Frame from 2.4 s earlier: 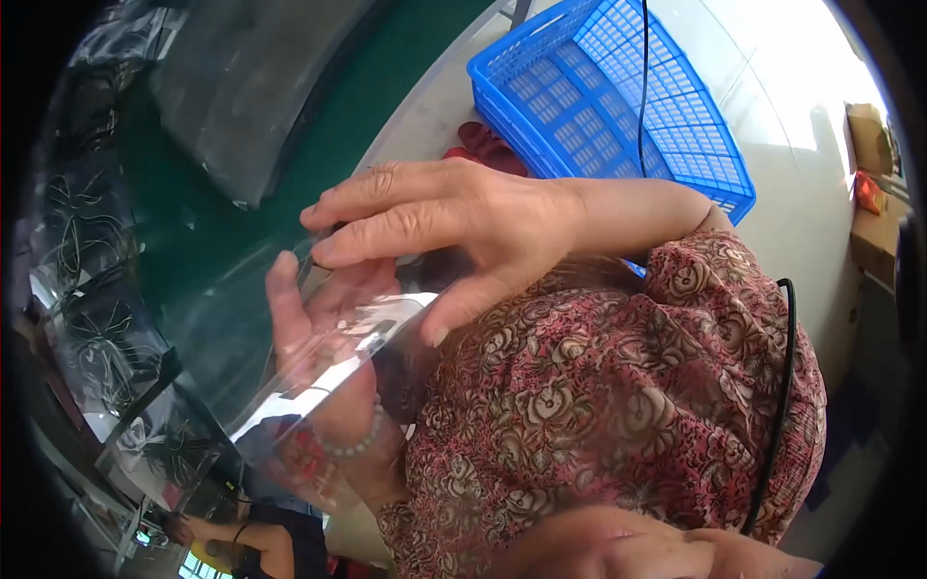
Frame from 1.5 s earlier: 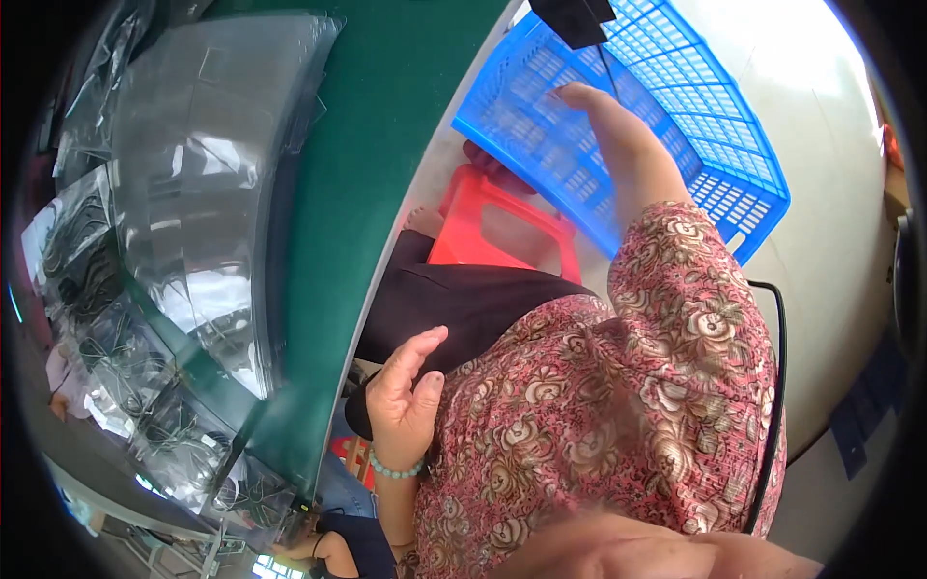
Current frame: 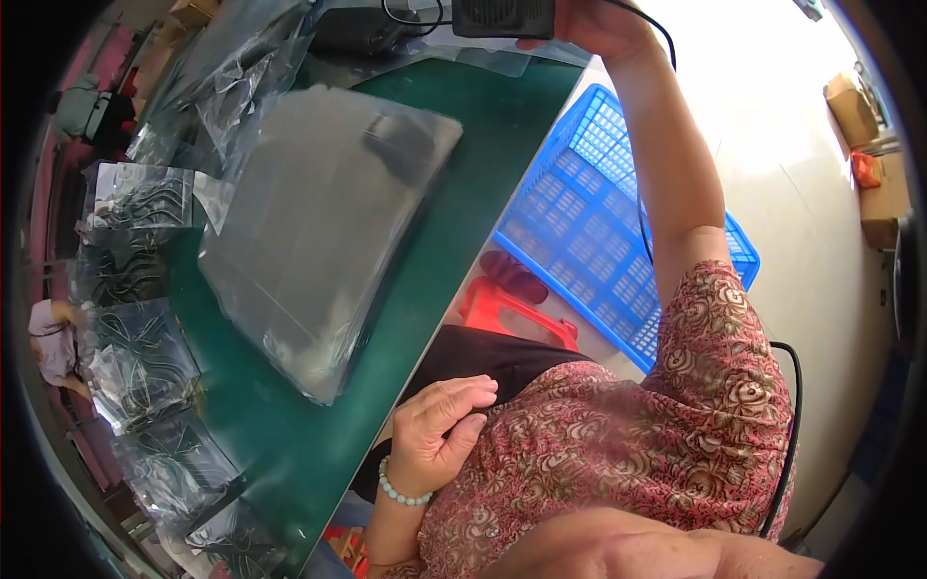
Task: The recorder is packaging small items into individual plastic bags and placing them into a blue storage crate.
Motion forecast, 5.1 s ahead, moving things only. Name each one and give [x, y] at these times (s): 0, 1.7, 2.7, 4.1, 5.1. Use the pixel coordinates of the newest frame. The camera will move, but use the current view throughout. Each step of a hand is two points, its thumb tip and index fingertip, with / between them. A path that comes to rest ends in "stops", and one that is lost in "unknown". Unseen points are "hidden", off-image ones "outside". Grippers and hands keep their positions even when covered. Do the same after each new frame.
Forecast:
clear plastic folding box: [547, 217] [547, 217] [539, 263] hidden hidden
small black device with cable: [504, 17] hidden hidden [380, 47] [380, 47]
right hand: outside [552, 265]/[559, 258] [533, 257]/[523, 252] [368, 204]/[372, 198] unknown

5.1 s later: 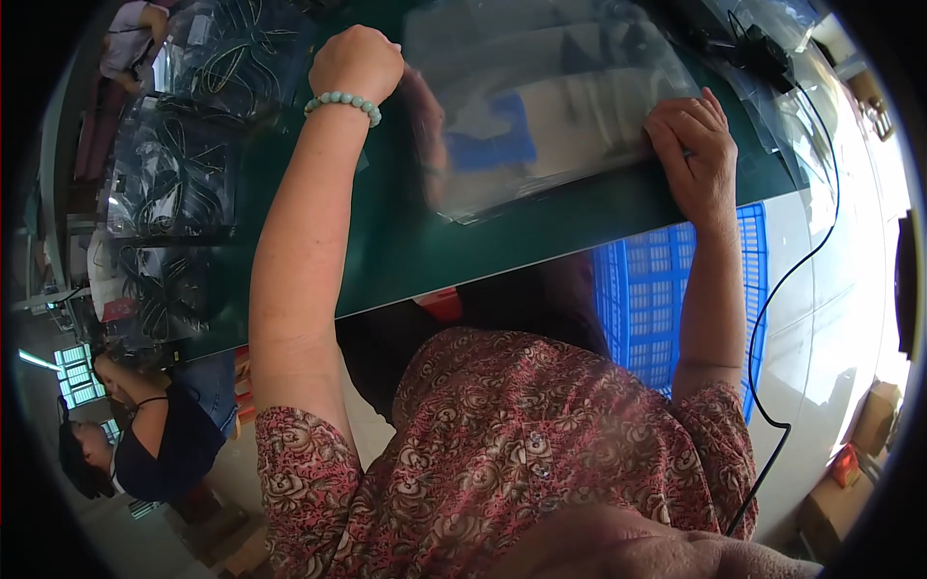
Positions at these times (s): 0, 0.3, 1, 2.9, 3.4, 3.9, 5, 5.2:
clear plastic folding box: hidden hidden hidden [459, 197] [439, 199] [410, 172] [265, 228] [288, 201]
left hand: [389, 48]/[380, 54] [389, 54]/[387, 63] [396, 47]/[392, 54] [312, 139]/[320, 121] [320, 199]/[322, 166] [264, 195]/[263, 163] [247, 299]/[258, 200] [283, 215]/[251, 168]

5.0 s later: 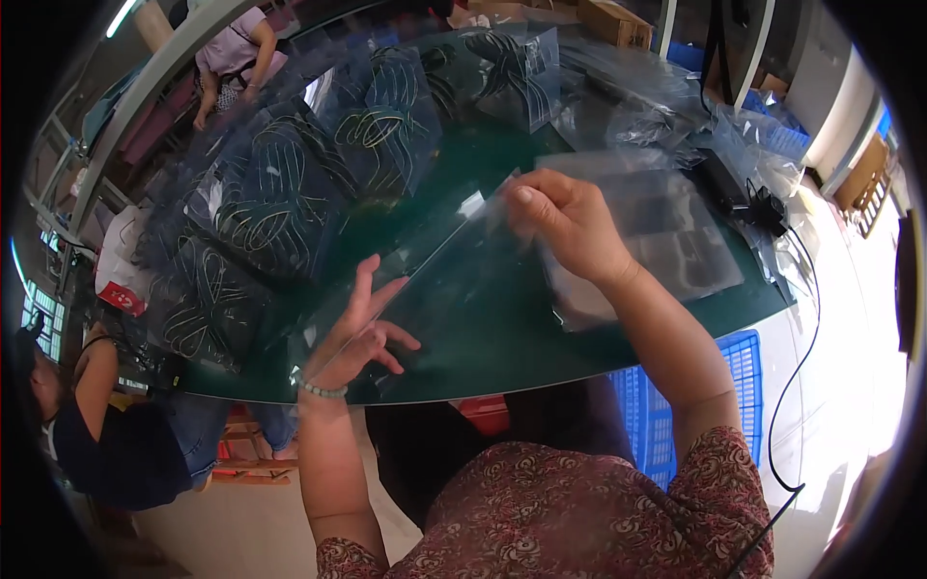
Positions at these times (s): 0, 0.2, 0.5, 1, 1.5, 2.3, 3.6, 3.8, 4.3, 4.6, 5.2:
clear plastic folding box: [413, 275] [416, 267] [415, 248] [396, 253] [424, 238] [415, 276] [375, 190] [395, 228] [463, 270] [437, 296] [441, 312]
left hand: [374, 329]/[378, 258] [404, 278]/[367, 230] [398, 261]/[376, 227] [310, 375]/[311, 365] [428, 316]/[433, 283] [398, 316]/[394, 294] [326, 254]/[304, 252] [374, 316]/[363, 315] [465, 299]/[455, 257] [480, 284]/[447, 236] [479, 288]/[453, 239]
right hand: [512, 190]/[505, 185] [521, 210]/[519, 220] [522, 226]/[515, 227] [500, 243]/[503, 246] [505, 221]/[511, 218] [490, 293]/[472, 262] [499, 190]/[496, 168] [514, 273]/[504, 259] [520, 351]/[519, 344] [520, 360]/[515, 352] [389, 250]/[386, 242]

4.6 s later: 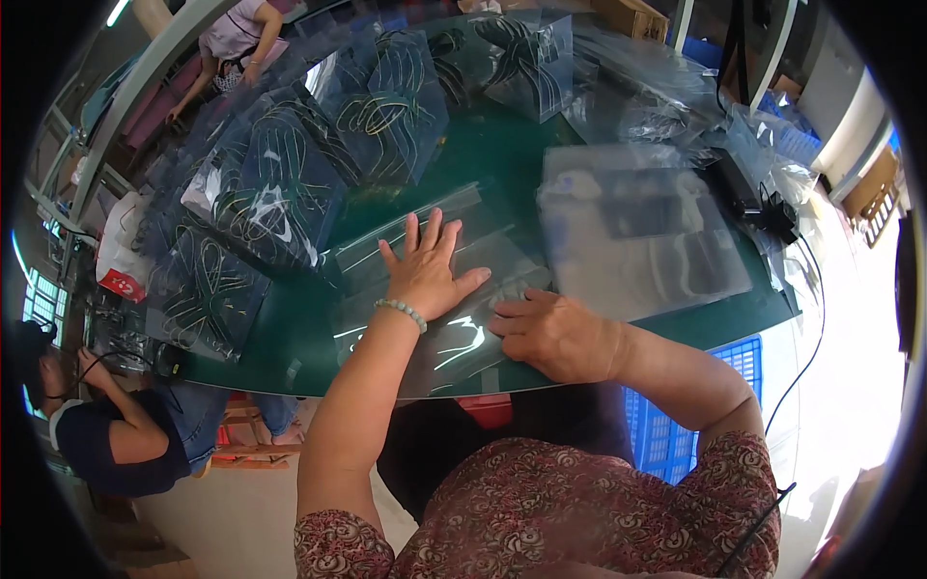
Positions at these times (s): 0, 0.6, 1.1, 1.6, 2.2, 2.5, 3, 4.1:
clear plastic folding box: [442, 289] [446, 304] [444, 296] [443, 292] [434, 302] [437, 306] [433, 306] [360, 416]
left hand: [486, 277]/[454, 227] [485, 281]/[460, 229] [501, 297]/[497, 256] [508, 365]/[508, 311] [502, 416]/[519, 383] [504, 419]/[519, 389] [453, 399]/[476, 405] [329, 502]/[284, 490]
right hand: [524, 358]/[519, 350] [394, 239]/[392, 230] [376, 248]/[373, 225] [381, 246]/[375, 217] [381, 238]/[379, 213] [383, 235]/[389, 211] [378, 225]/[404, 209] [456, 388]/[456, 387]

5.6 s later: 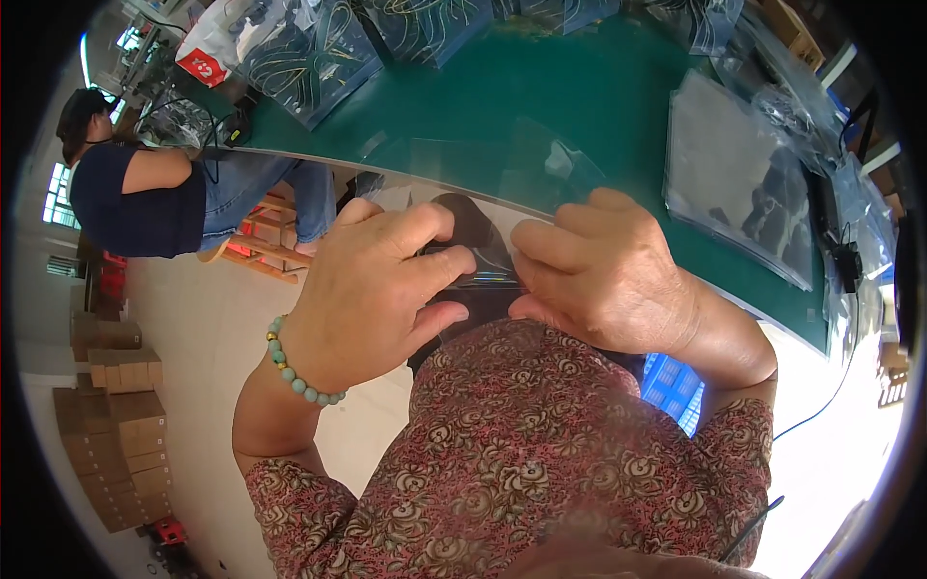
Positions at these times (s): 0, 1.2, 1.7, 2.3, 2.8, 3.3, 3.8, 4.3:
clear plastic folding box: [485, 224] [456, 228] [469, 238] [496, 244] [503, 247] [477, 241] [483, 269] [477, 254]
left hand: [447, 306]/[462, 268] [348, 256]/[348, 208] [389, 318]/[400, 253] [410, 290]/[418, 261] [432, 295]/[440, 274] [421, 311]/[417, 311] [363, 380]/[353, 277] [370, 331]/[378, 331]
right hand: [537, 316]/[535, 271] [568, 284]/[569, 278] [542, 237]/[518, 217] [553, 302]/[545, 263] [562, 309]/[564, 294] [539, 298]/[538, 279] [502, 353]/[512, 340] [528, 324]/[517, 333]

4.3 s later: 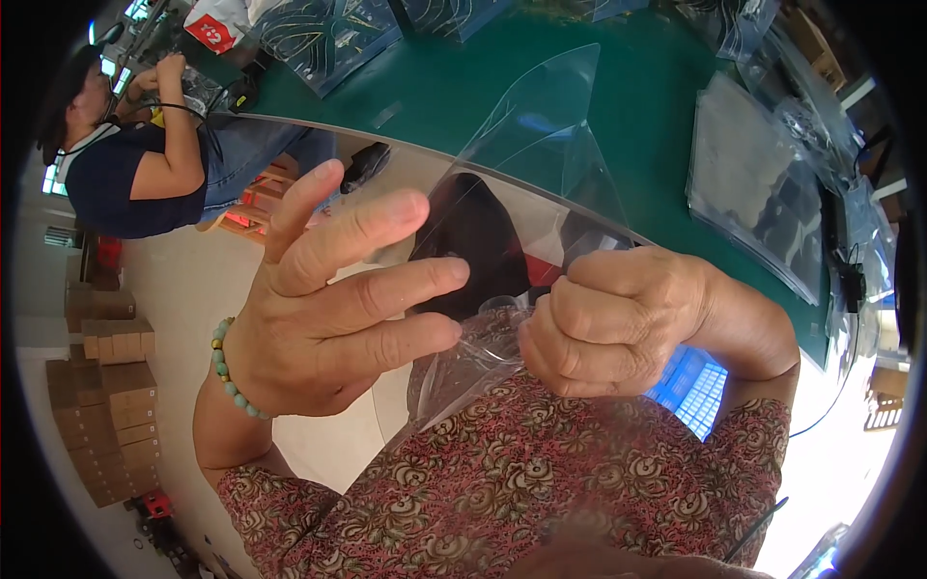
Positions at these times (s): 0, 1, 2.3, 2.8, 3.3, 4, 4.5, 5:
clear plastic folding box: [507, 239] [477, 233] [470, 232] [438, 277] [469, 245] [506, 269] [523, 280] [530, 281]
left hand: [384, 315]/[394, 317] [424, 310]/[450, 277] [436, 309]/[427, 318] [350, 319]/[328, 254] [413, 306]/[379, 294] [410, 260]/[411, 194] [458, 304]/[466, 270] [476, 315]/[475, 292]
right hand: [552, 317]/[542, 326] [520, 296]/[525, 274] [516, 305]/[518, 299] [562, 317]/[551, 310] [553, 282]/[545, 267] [599, 253]/[602, 212] [586, 324]/[590, 279] [597, 323]/[602, 303]

